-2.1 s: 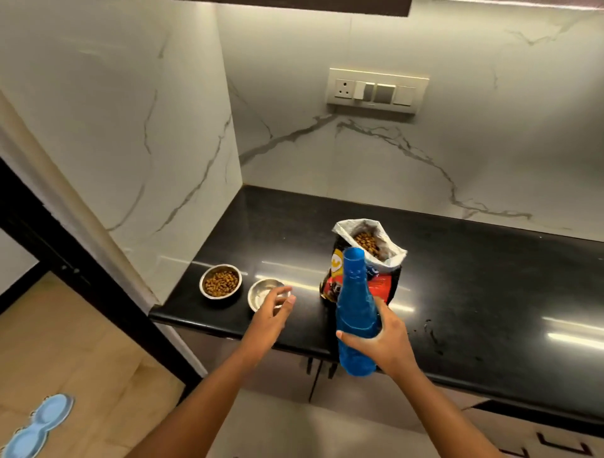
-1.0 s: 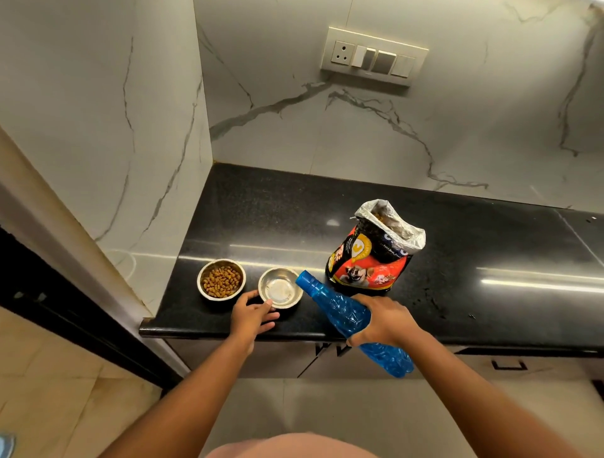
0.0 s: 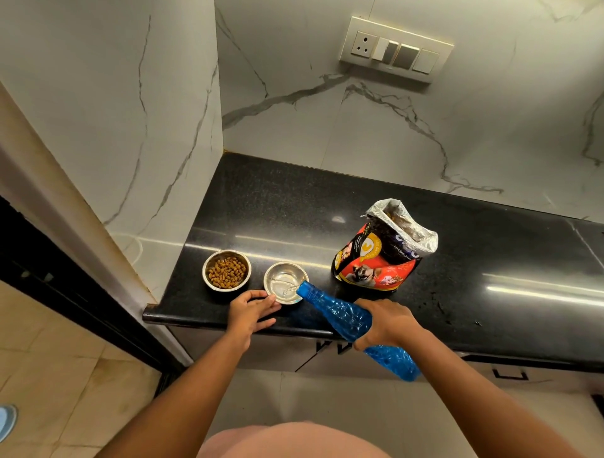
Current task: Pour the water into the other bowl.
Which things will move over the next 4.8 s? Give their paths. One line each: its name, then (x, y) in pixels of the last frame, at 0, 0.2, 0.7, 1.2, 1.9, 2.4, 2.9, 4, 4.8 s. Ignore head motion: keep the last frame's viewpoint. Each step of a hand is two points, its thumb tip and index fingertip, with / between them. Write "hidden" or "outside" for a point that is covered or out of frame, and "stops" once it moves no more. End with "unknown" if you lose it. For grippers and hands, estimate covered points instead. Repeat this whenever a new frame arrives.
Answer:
blue plastic water bottle: (358, 328) (358, 330) (361, 331) (362, 331) (360, 329) (360, 328) (359, 331) (375, 311) (468, 290)
left hand: (274, 297)/(269, 296) (274, 297)/(268, 296) (274, 297)/(268, 296) (274, 298)/(269, 297) (274, 299)/(269, 297) (274, 299)/(269, 298) (275, 300)/(270, 299) (264, 301)/(266, 310) (422, 308)/(419, 297)
right hand: (353, 345)/(353, 308) (353, 347)/(353, 312) (355, 349)/(356, 307) (356, 349)/(356, 309) (354, 348)/(354, 310) (354, 347)/(355, 309) (353, 347)/(354, 309) (366, 338)/(370, 288) (458, 306)/(474, 278)

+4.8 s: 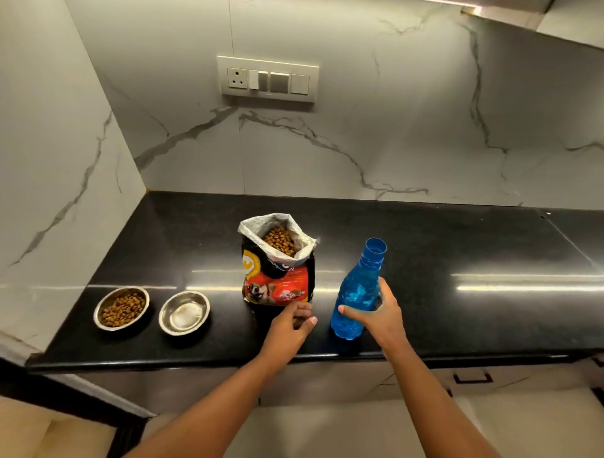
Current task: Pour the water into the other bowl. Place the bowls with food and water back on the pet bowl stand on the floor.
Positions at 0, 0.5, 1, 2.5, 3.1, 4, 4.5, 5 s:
blue plastic water bottle: (359, 293) (364, 292) (377, 305) (377, 305) hidden hidden hidden hidden
steel bowl of kibble: (122, 309) (122, 309) (122, 309) (119, 321) (43, 400) outside outside outside
steel water bowl: (184, 314) (184, 314) (184, 314) (186, 314) (133, 336) outside outside outside
left hand: (314, 319)/(313, 308) (324, 331)/(322, 321) (261, 343)/(262, 336) (97, 337)/(97, 329) (25, 432)/(11, 429) outside outside outside
right hand: (339, 312)/(361, 280) (353, 333)/(374, 303) (302, 356)/(305, 351) (195, 322)/(201, 304) (149, 333)/(145, 317) outside outside outside

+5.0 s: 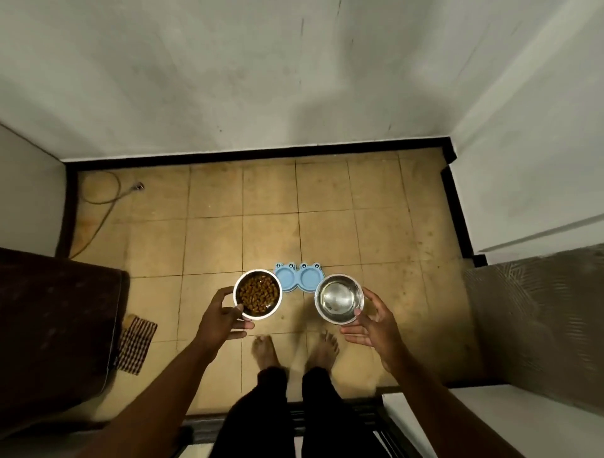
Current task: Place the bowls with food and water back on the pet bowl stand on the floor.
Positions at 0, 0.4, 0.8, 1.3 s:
steel bowl of kibble: (258, 295) (269, 269) (279, 272) (284, 272)
steel water bowl: (339, 299) (317, 277) (309, 274) (307, 275)
left hand: (243, 305)/(240, 292) (261, 286)/(256, 276) (270, 289)/(268, 278) (274, 287)/(274, 276)
right hand: (354, 310)/(359, 291) (328, 288)/(333, 277) (317, 283)/(320, 274) (316, 281)/(315, 274)

